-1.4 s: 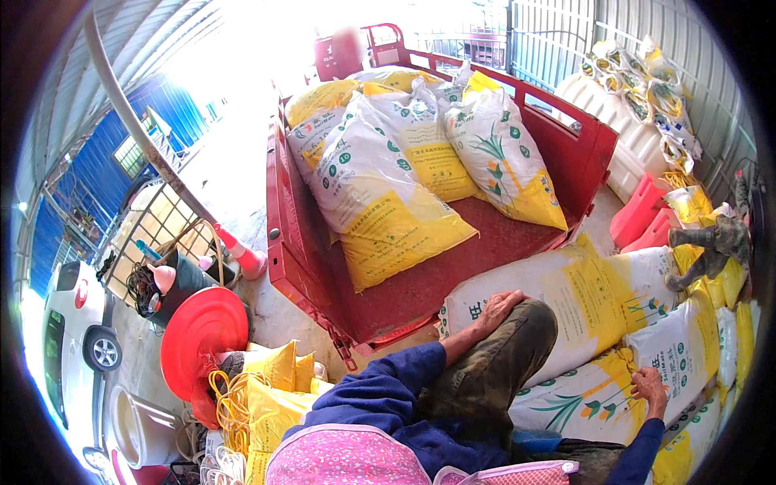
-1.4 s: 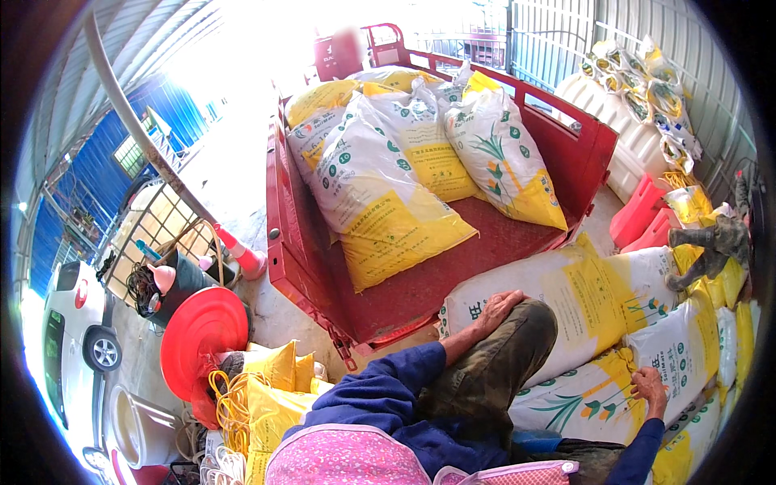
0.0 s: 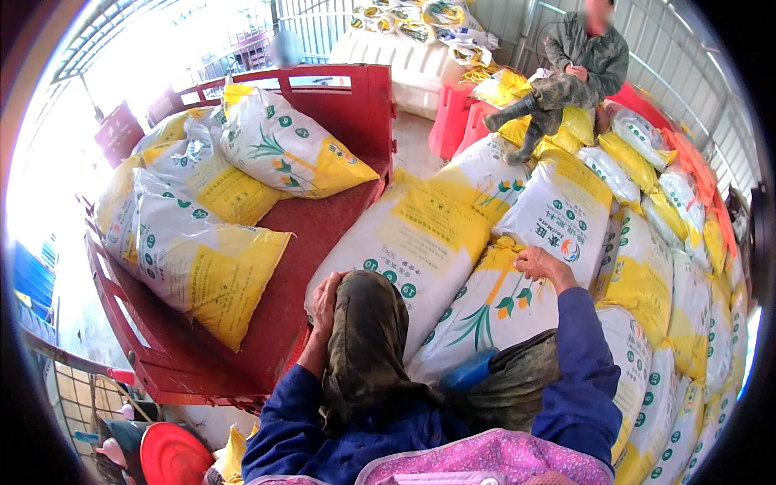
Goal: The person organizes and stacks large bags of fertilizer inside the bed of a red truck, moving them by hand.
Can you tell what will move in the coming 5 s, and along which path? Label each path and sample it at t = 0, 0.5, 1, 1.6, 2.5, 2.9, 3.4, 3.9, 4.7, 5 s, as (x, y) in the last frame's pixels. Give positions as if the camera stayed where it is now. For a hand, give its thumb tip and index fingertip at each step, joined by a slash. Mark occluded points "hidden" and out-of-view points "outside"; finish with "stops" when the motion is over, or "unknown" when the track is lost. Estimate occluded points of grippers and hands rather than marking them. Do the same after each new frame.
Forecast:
left hand: (334, 273)/(351, 274) (337, 273)/(356, 275) (304, 263)/(303, 261) (337, 292)/(358, 296) (429, 330)/(449, 337) (370, 329)/(398, 324) (385, 270)/(377, 258) (467, 241)/(463, 229) (443, 263)/(428, 262) (444, 261)/(429, 260)
right hand: (516, 264)/(520, 268) (521, 265)/(523, 269) (524, 263)/(526, 269) (523, 258)/(523, 260) (523, 259)/(524, 263) (522, 258)/(522, 262) (522, 259)/(523, 263) (525, 261)/(526, 265) (524, 226)/(531, 241) (539, 245)/(537, 243)

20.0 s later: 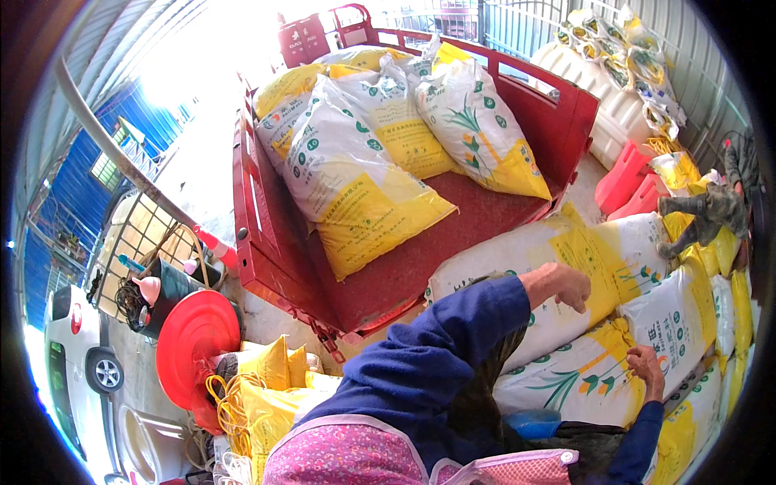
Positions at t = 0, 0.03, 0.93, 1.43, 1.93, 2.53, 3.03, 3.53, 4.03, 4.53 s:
left hand: (579, 311)/(572, 303) (579, 311)/(572, 302) (582, 316)/(570, 304) (585, 313)/(574, 303) (604, 332)/(602, 319) (600, 333)/(601, 320) stops
right hand: (632, 355)/(631, 353) (632, 356)/(631, 354) (631, 356)/(630, 353) (632, 357)/(631, 354) (632, 356)/(631, 353) (631, 358)/(630, 354) (632, 360)/(632, 357) (632, 361)/(631, 357) (641, 355)/(641, 345) (654, 336)/(649, 325)

